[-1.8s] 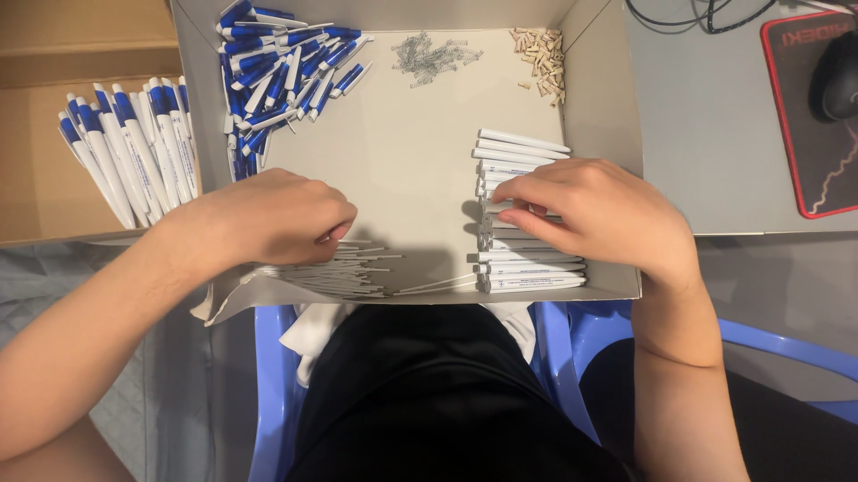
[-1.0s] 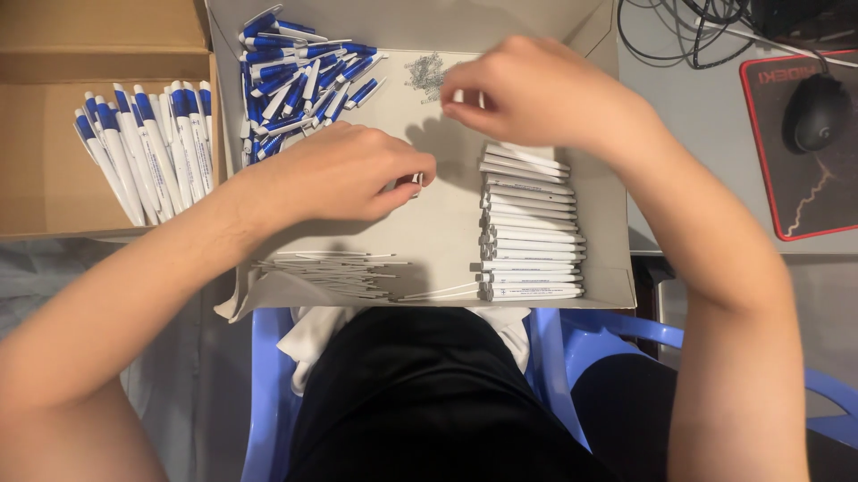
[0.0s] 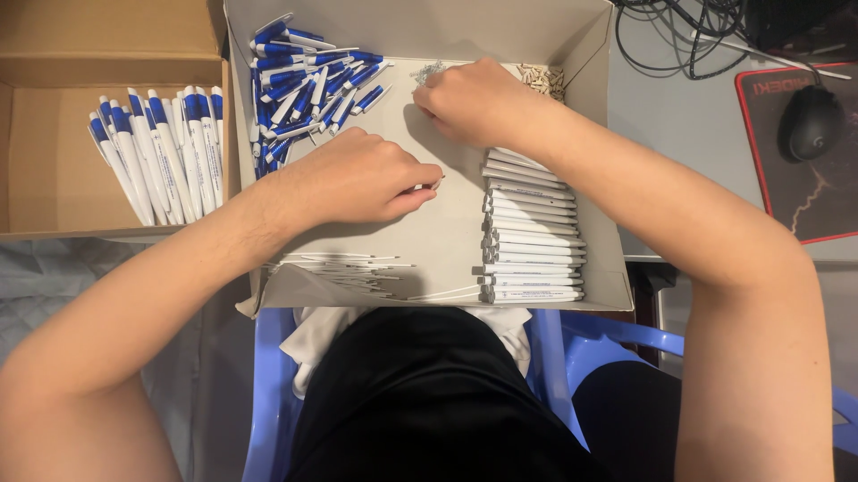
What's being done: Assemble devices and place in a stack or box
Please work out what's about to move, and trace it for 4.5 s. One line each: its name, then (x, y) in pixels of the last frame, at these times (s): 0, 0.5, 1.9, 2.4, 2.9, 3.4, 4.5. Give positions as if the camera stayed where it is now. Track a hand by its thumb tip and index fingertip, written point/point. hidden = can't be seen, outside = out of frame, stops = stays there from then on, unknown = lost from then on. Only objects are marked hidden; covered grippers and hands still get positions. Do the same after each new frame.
thin white ink refill: (433, 183) (434, 183) (430, 188) (431, 183) (431, 178) (431, 144) (435, 138)
white pen barrel: (528, 166) (528, 166) hidden hidden hidden (499, 140) (490, 130)
small metal spring: hidden (418, 97) (434, 185) (436, 178) (438, 172) (435, 139) hidden
left hand: (425, 189)/(408, 195) (426, 194)/(410, 196) (415, 195)/(412, 197) (417, 193)/(410, 199) (425, 187)/(403, 194) (421, 156)/(412, 161) (412, 141)/(411, 147)
right hand: (442, 106)/(452, 112) (431, 97)/(430, 102) (452, 179)/(449, 186) (440, 180)/(456, 178) (510, 135)/(508, 149) (501, 150)/(496, 139) (473, 139)/(467, 132)

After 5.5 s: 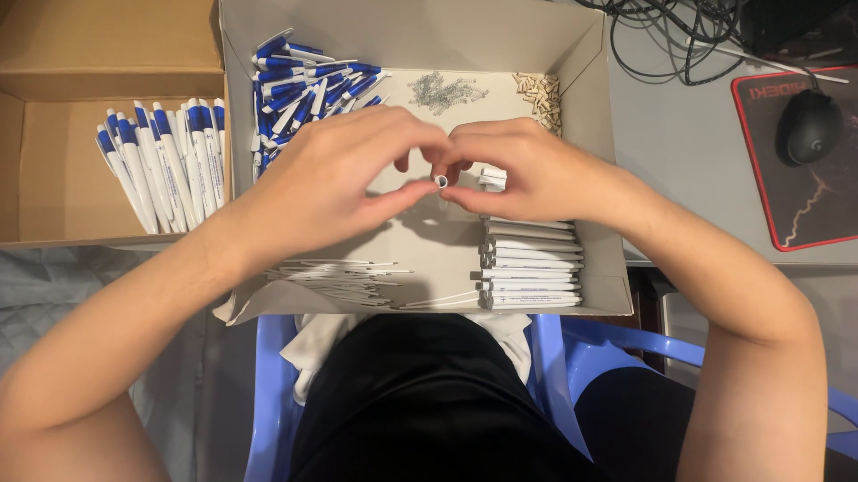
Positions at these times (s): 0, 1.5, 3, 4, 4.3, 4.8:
white pen barrel: (441, 181) (424, 222) (439, 215) stops
left hand: (431, 186)/(443, 161) (428, 207)/(431, 206) (424, 218)/(431, 209) stops
right hand: (444, 195)/(437, 179) (539, 107)/(540, 122) (445, 208)/(444, 217) stops

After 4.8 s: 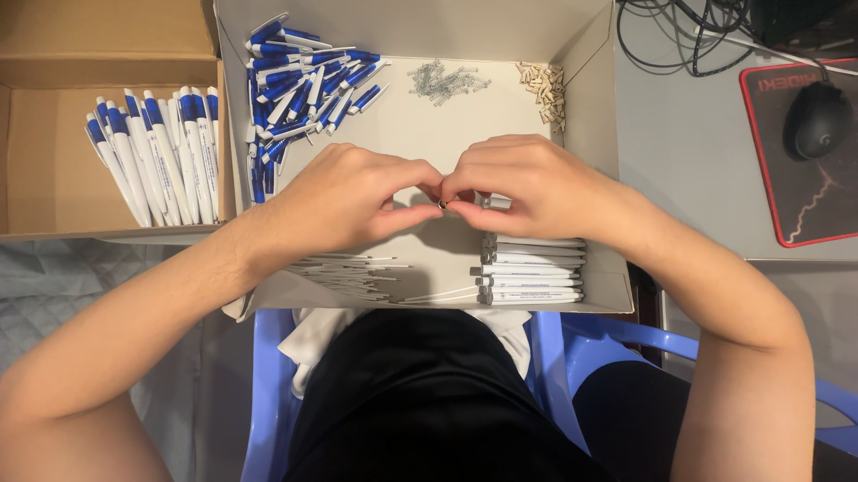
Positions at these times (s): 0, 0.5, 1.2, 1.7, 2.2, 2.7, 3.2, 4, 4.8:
white pen barrel: (442, 206) (436, 213) (442, 218) (446, 219) (441, 203) (454, 174) (481, 179) (484, 186) (466, 166)
blue pen top with white clip: hidden hidden hidden hidden (401, 118) (409, 161) (416, 178) (418, 192) (375, 178)
left hand: (426, 213)/(435, 200) (318, 141)/(325, 128) (325, 107)/(336, 109) (362, 114)/(342, 104) (396, 125)/(388, 109) (397, 167)/(403, 151) (405, 183)/(407, 173) (424, 207)/(427, 208) (395, 187)/(403, 176)
right hand: (450, 202)/(453, 210) (461, 210)/(457, 213) (452, 224)/(437, 223) (449, 221)/(429, 221) (449, 207)/(429, 202) (452, 185)/(440, 176) (455, 189)/(436, 177) (451, 205)/(447, 182) (507, 173)/(493, 159)

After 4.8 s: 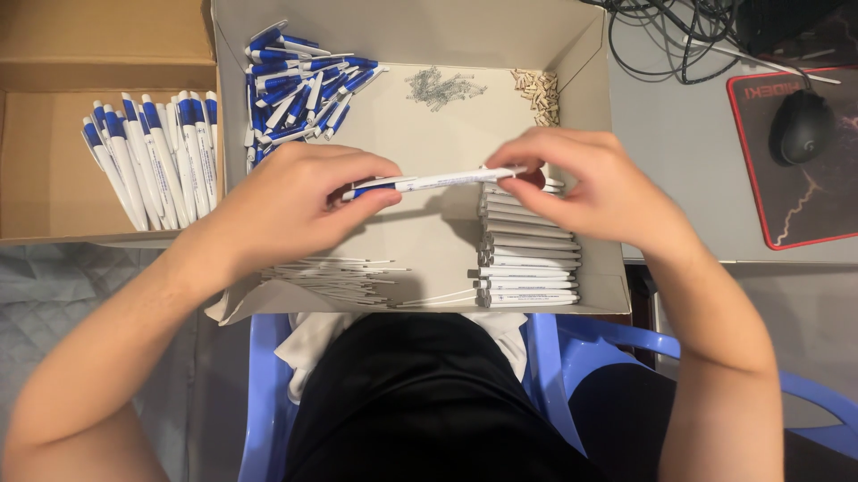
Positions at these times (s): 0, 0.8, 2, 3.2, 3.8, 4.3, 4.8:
white pen barrel: (463, 177) (469, 189) (473, 195) (474, 200) stops
blue pen top with white clip: (373, 189) (391, 199) (397, 201) (400, 203) stops
left hand: (393, 197)/(400, 186) (377, 219)/(383, 195) (390, 209)/(406, 192) (395, 213)/(411, 195) stops
right hand: (502, 183)/(489, 169) (533, 187)/(510, 178) (531, 186)/(516, 194) (512, 208)/(495, 195) (512, 197)/(495, 198) (512, 208)/(492, 188) (509, 203)/(495, 202)

